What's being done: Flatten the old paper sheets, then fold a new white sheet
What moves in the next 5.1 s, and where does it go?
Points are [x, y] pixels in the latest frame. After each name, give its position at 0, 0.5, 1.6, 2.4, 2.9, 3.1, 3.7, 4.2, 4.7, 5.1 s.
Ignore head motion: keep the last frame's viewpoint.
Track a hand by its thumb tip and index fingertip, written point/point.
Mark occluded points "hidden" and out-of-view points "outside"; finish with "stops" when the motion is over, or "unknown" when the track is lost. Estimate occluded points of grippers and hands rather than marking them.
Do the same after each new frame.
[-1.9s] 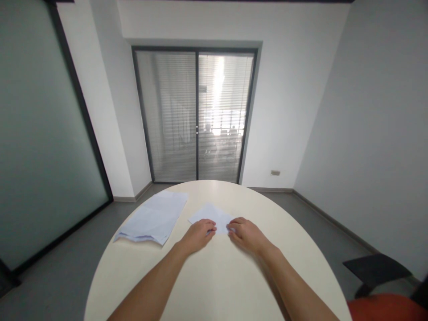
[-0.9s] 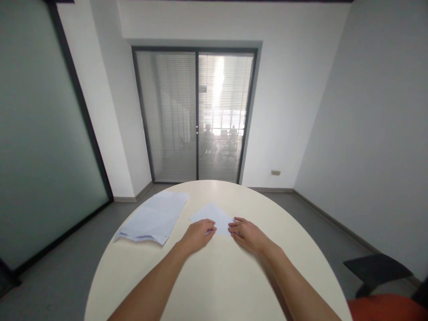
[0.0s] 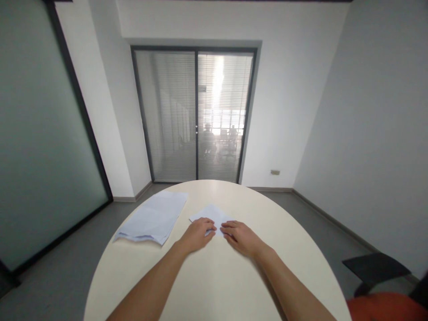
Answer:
left hand: [214, 233]/[217, 231] [217, 237]/[220, 235] [219, 239]/[222, 232] [222, 239]/[226, 235] [222, 241]/[226, 236] [222, 241]/[226, 236] [223, 243]/[227, 237] [224, 241]/[225, 242] [223, 240]/[222, 246] [224, 240]/[221, 247]
right hand: [226, 235]/[218, 233] [233, 230]/[229, 234] [225, 232]/[226, 229] [230, 228]/[228, 231] [230, 227]/[232, 231] [231, 228]/[232, 231] [231, 227]/[233, 231] [229, 230]/[234, 230] [228, 232]/[234, 232] [238, 225]/[236, 225]

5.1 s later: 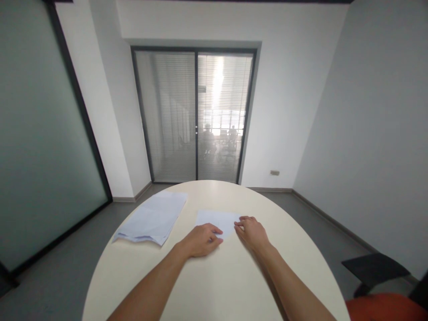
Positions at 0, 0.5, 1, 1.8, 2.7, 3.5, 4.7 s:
left hand: [223, 241]/[221, 247] [223, 242]/[228, 240] [225, 244]/[229, 244] [221, 244]/[227, 234] [222, 247]/[229, 242] [223, 252]/[229, 238] [219, 258]/[221, 236]
right hand: [237, 225]/[236, 225] [231, 227]/[231, 231] [232, 227]/[235, 228] [228, 235]/[230, 221] [241, 224]/[238, 223] [231, 231]/[229, 222] [231, 229]/[226, 224]

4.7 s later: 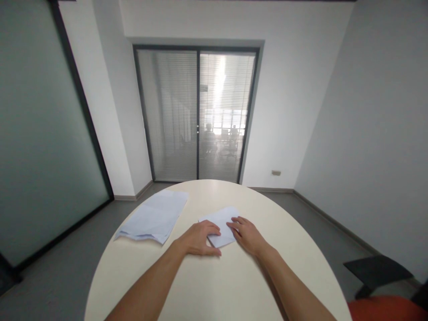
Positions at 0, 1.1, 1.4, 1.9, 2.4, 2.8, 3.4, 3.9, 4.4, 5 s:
left hand: [221, 258]/[222, 236] [213, 227]/[213, 226] [212, 228]/[215, 220] [211, 230]/[217, 221] [211, 230]/[217, 222] [211, 229]/[216, 227] [216, 235]/[218, 229] [211, 227]/[210, 223] stops
right hand: [233, 229]/[227, 224] [228, 228]/[224, 230] [226, 232]/[224, 232] [227, 236]/[224, 229] [227, 237]/[223, 226] [226, 239]/[221, 227] [224, 240]/[220, 225] [223, 239]/[219, 225] [225, 242]/[211, 235] [219, 245]/[210, 237]

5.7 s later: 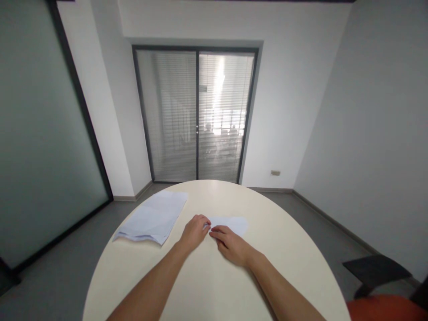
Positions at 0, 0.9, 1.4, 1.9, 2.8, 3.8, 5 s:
small folded white paper: [224, 226] [223, 224] [221, 222] [217, 220] [216, 217] [218, 220] [218, 222]
left hand: [208, 226]/[211, 225] [210, 227]/[212, 224] [210, 227]/[210, 221] [204, 224]/[204, 219] [212, 226]/[212, 225] stops
right hand: [219, 241]/[207, 235] [219, 241]/[210, 235] [220, 240]/[212, 237] [222, 238]/[216, 240] [222, 240]/[218, 239] [222, 242]/[219, 246] [221, 239]/[215, 231]

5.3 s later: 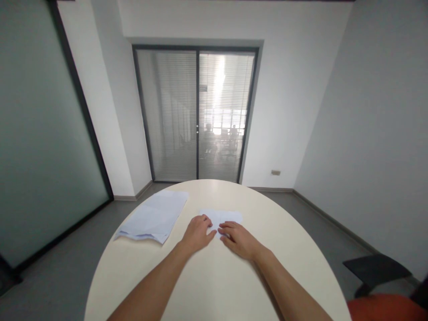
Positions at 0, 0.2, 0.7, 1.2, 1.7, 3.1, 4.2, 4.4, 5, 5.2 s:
left hand: [215, 231]/[212, 227] [217, 234]/[214, 227] [220, 239]/[220, 231] [224, 243]/[218, 234] [219, 239]/[221, 229] [217, 233]/[220, 233] [217, 237]/[222, 223] [218, 238]/[221, 223] [215, 230]/[210, 216] [218, 234]/[219, 222]
right hand: [222, 238]/[216, 232] [223, 239]/[219, 233] [228, 233]/[223, 228] [233, 231]/[235, 215] [233, 229]/[236, 218] [236, 231]/[228, 228] [220, 237]/[218, 221] [222, 236]/[223, 222] [222, 235]/[227, 220] [225, 234]/[229, 219]

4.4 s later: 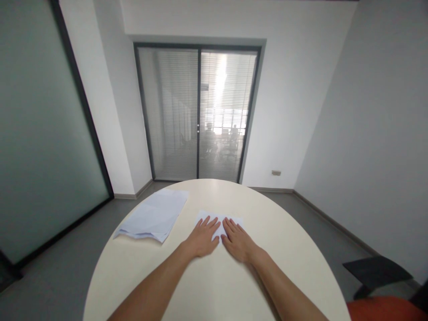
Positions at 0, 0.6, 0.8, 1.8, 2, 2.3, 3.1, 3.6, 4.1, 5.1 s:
left hand: [219, 238]/[221, 223] [216, 230]/[210, 216] [219, 234]/[219, 222] [219, 235]/[220, 224] [217, 231]/[218, 223] [212, 227]/[211, 220] [220, 234]/[219, 222] [220, 239]/[217, 222] [218, 242]/[218, 224] [206, 220]/[208, 220]
right hand: [222, 236]/[223, 221] [222, 235]/[228, 220] [225, 234]/[229, 219] [223, 233]/[223, 222] [222, 233]/[223, 222] [223, 233]/[225, 221] [224, 233]/[226, 221] [228, 232]/[229, 221] [228, 236]/[224, 229] [232, 223]/[231, 224]

